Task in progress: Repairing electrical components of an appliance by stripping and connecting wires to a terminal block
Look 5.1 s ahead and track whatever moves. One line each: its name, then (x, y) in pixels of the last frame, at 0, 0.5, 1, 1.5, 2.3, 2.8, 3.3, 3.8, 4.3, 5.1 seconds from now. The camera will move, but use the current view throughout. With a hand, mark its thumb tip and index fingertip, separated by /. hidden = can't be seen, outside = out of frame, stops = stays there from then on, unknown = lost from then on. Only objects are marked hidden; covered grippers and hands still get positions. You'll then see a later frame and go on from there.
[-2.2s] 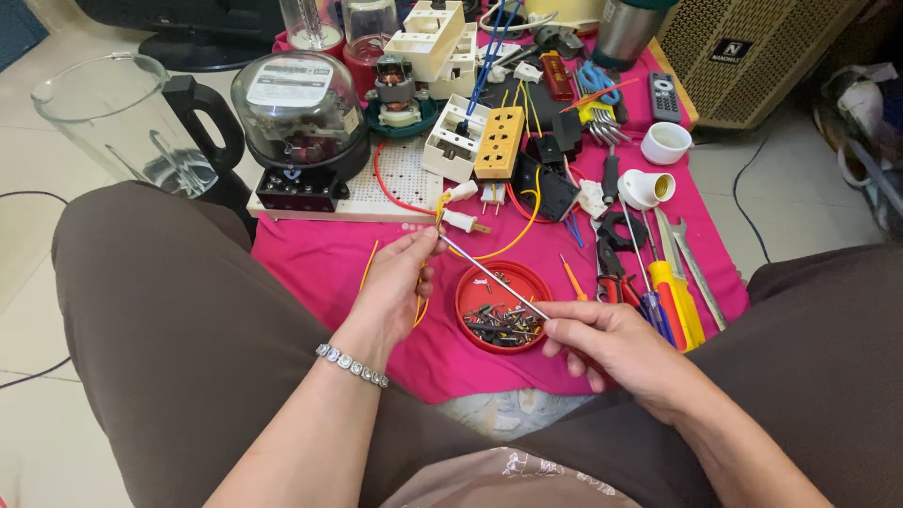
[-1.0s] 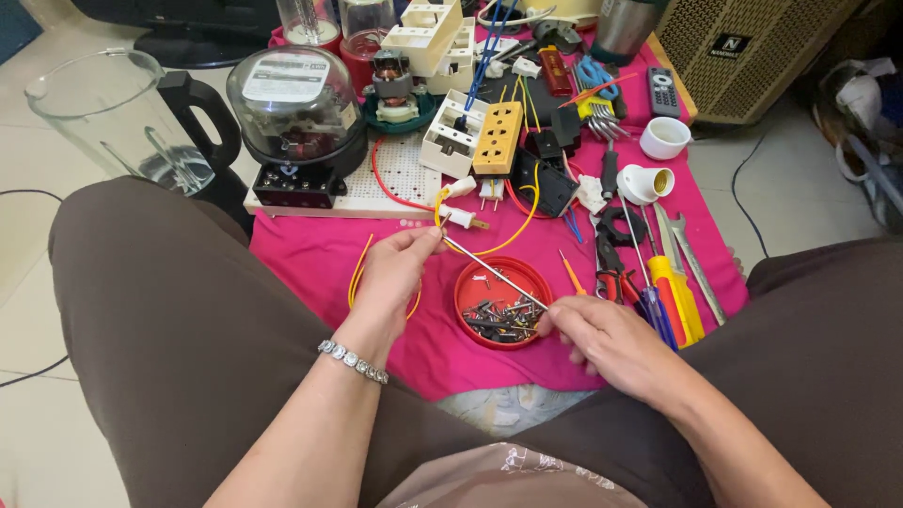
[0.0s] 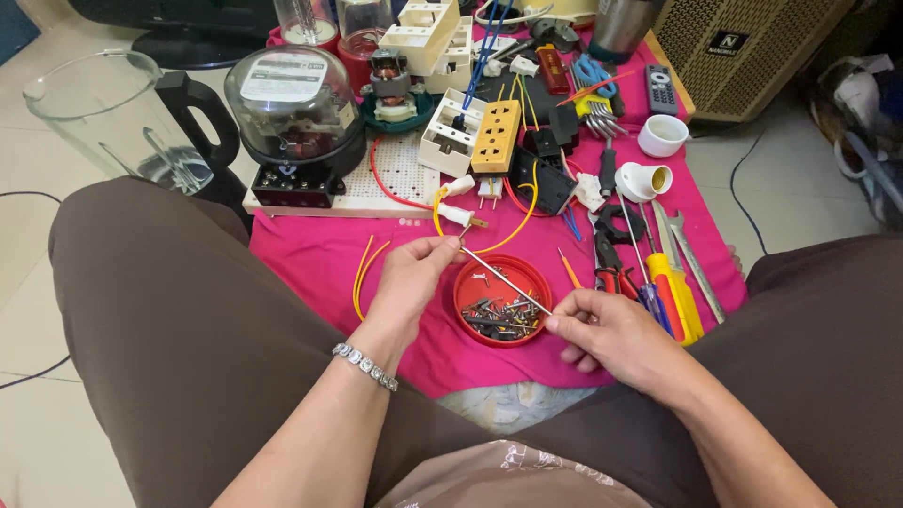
long screwdriver with red handle: (543, 309) (543, 307) (541, 307) (542, 304) (538, 300) (543, 301) (544, 303) (543, 301) (542, 298) (563, 282)
small brass plug pin: (463, 237) (469, 236) (475, 238) (474, 235) (468, 234) (470, 235) (473, 236) (475, 236) (477, 238) (489, 274)
left hand: (455, 246)/(461, 242) (461, 247)/(465, 243) (468, 249)/(471, 246) (468, 246)/(470, 243) (463, 244)/(465, 240) (466, 248)/(468, 244) (468, 248)/(470, 244) (470, 249)/(472, 246) (472, 250)/(474, 246) (481, 283)/(481, 279)
right hand: (558, 326)/(555, 334) (555, 323)/(548, 320) (551, 323)/(544, 322) (547, 324)/(546, 317) (548, 316)/(544, 311) (546, 321)/(551, 313) (546, 321)/(550, 313) (547, 318)/(548, 314) (550, 316)/(545, 315) (572, 297)/(564, 296)

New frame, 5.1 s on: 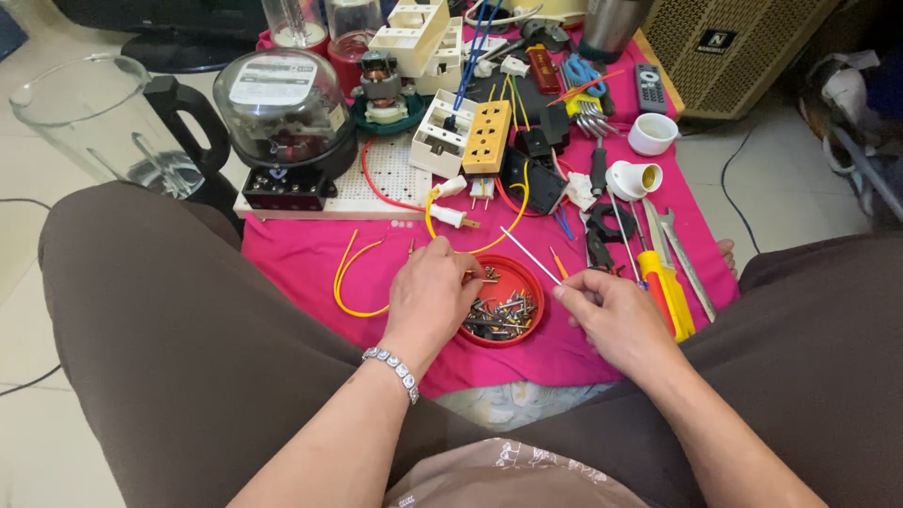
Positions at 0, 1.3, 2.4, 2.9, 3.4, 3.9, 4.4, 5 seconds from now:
long screwdriver with red handle: (557, 282) (548, 289) (531, 294) (530, 300) (534, 314) (535, 302) (532, 302) (535, 295)
pair of short yellow wires: (341, 303) (320, 303) (408, 329) (403, 322) (409, 320) (421, 325) (424, 329) (430, 329)
small brass plug pin: hidden (409, 242) (446, 222) (457, 225) (464, 238) (471, 238) (476, 242) (481, 240)
left hand: (476, 284)/(475, 281) (408, 257)/(401, 256) (443, 224)/(445, 220) (447, 232)/(448, 230) (452, 248)/(459, 250) (464, 244)/(465, 246) (468, 249)/(469, 251) (472, 247)/(472, 247)
right hand: (567, 297)/(559, 297) (555, 307)/(545, 289) (539, 307)/(533, 299) (542, 312)/(528, 306) (542, 324)/(528, 325) (544, 317)/(538, 315) (544, 313)/(534, 318) (547, 306)/(541, 314)

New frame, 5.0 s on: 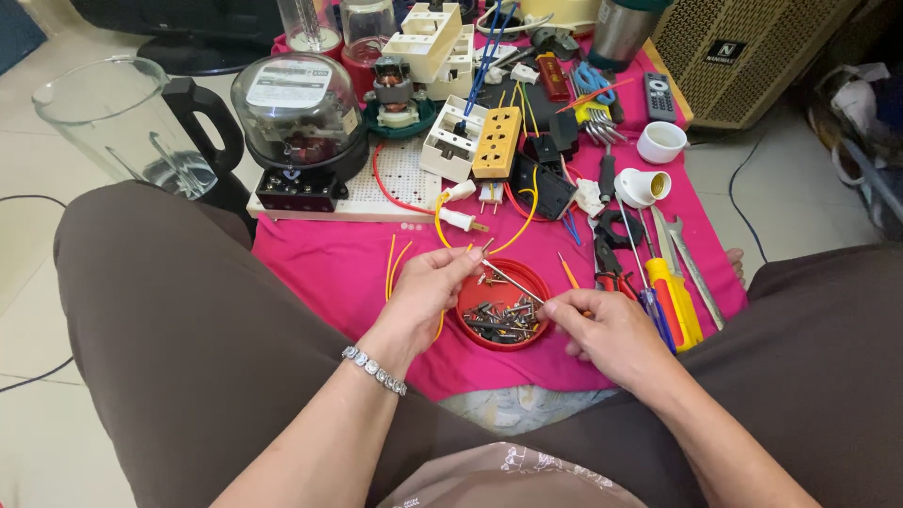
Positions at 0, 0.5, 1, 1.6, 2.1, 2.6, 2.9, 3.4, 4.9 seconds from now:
long screwdriver with red handle: (540, 301) (543, 300) (541, 300) (538, 298) (538, 299) (540, 298) (543, 299) (543, 303) (551, 280)
pair of short yellow wires: (436, 333) (429, 336) (429, 339) (429, 342) (381, 304) (380, 302) (378, 302) (378, 304) (364, 293)
left hand: (478, 253)/(479, 253) (486, 253)/(487, 251) (478, 253)/(477, 248) (471, 251)/(476, 251) (481, 257)/(483, 253) (480, 254)/(483, 252) (484, 256)/(485, 254) (487, 260)/(488, 256) (430, 255)/(431, 216)
right hand: (552, 313)/(546, 320) (551, 318)/(551, 313) (550, 317)/(548, 312) (552, 312)/(546, 313) (550, 309)/(542, 311) (549, 306)/(546, 325) (550, 318)/(549, 313) (547, 321)/(547, 313) (565, 290)/(555, 305)

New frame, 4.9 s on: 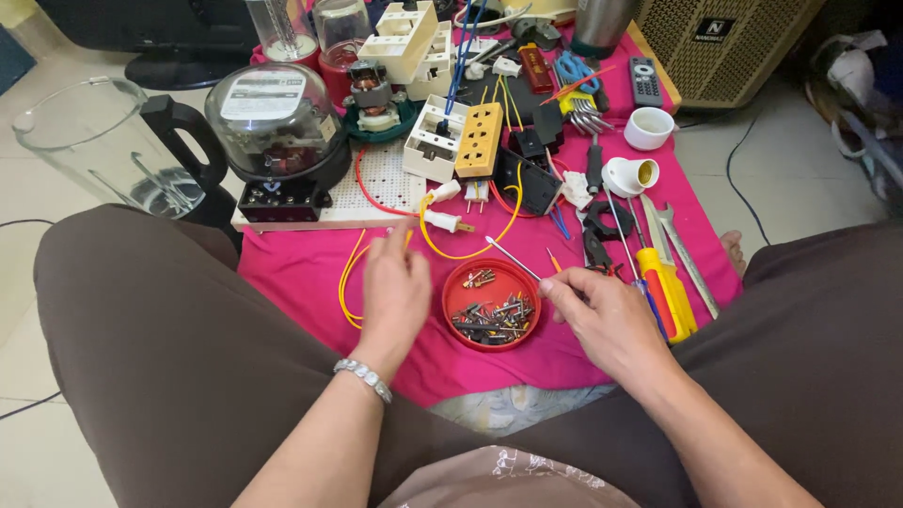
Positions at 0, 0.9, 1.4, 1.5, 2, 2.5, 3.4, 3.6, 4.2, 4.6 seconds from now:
long screwdriver with red handle: (540, 279) (535, 278) (545, 279) (559, 282) (567, 259) (566, 263) (543, 285) (546, 282) (528, 305) (532, 303)
pair of short yellow wires: (344, 306) (342, 327) (317, 317) (317, 321) (278, 282) stops
white two-pin plug with yellow cord: (446, 190) (446, 190) (446, 190) (446, 190) (446, 190) (446, 190) (414, 185) (398, 176) (416, 212) (379, 196)
left hand: (416, 261)/(416, 221) (319, 275)/(329, 266) (284, 270)/(306, 261) (288, 271)/(305, 253) (411, 286)/(415, 277) (435, 249)/(437, 244) (408, 190)/(397, 186) (379, 183)/(392, 186) (400, 217)/(406, 215) (380, 210)/(363, 195)
right hand: (554, 290)/(546, 304) (547, 287)/(537, 301) (549, 295)/(541, 295) (561, 303)/(550, 288) (577, 275)/(565, 256) (571, 274)/(561, 262) (540, 297)/(516, 287) (547, 292)/(522, 282) (529, 316)/(520, 294) (527, 327)/(522, 286)

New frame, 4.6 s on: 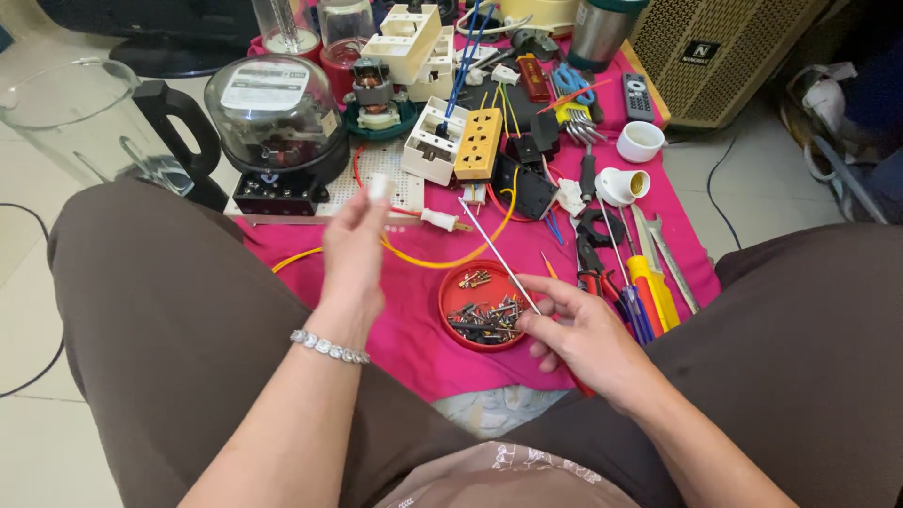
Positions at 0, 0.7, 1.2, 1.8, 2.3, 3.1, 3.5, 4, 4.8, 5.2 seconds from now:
long screwdriver with red handle: (529, 301) (541, 307) (539, 288) (524, 305) (520, 307) (529, 320) (518, 328) (525, 318) (534, 321) (536, 326)
white two-pin plug with yellow cord: (380, 189) (341, 171) (429, 211) (435, 208) (437, 204) (450, 217) (452, 219) (456, 222) (468, 227) (470, 233)
left hand: (382, 202)/(365, 186) (366, 181)/(343, 158) (437, 226)/(420, 208) (437, 225)/(438, 210) (438, 223)/(433, 202) (440, 236)/(440, 214) (442, 238)/(449, 220) (448, 241)/(451, 223) (458, 240)/(459, 224) (461, 247)/(466, 232)
right hand: (523, 323)/(519, 284) (527, 318)/(530, 285) (537, 299)/(535, 274) (525, 326)/(509, 289) (538, 301)/(502, 282) (523, 336)/(515, 296) (516, 341)/(495, 339) (524, 327)/(513, 333) (529, 328)/(526, 336) (529, 325)/(522, 337)

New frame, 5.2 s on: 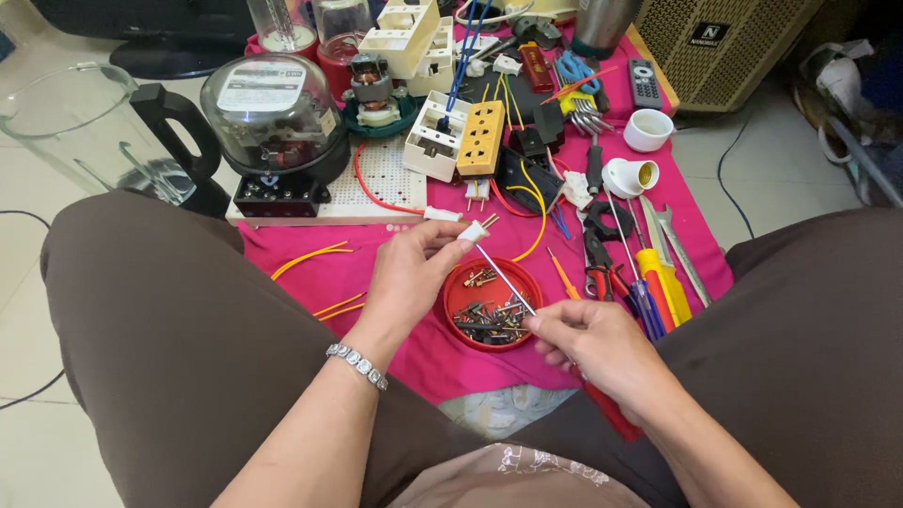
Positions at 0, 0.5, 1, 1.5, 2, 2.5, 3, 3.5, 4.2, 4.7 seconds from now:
long screwdriver with red handle: (543, 326) (546, 333) (546, 339) (548, 341) (534, 299) (535, 291) (533, 288) (527, 290) (520, 265) (522, 271)
right hand: (536, 325)/(529, 337) (534, 324)/(531, 323) (534, 324)/(525, 322) (530, 323)/(521, 320) (539, 312)/(529, 295) (547, 305)/(532, 295) (539, 297)/(526, 300) (539, 303)/(525, 304) (529, 277)/(521, 268) (525, 283)/(515, 272)

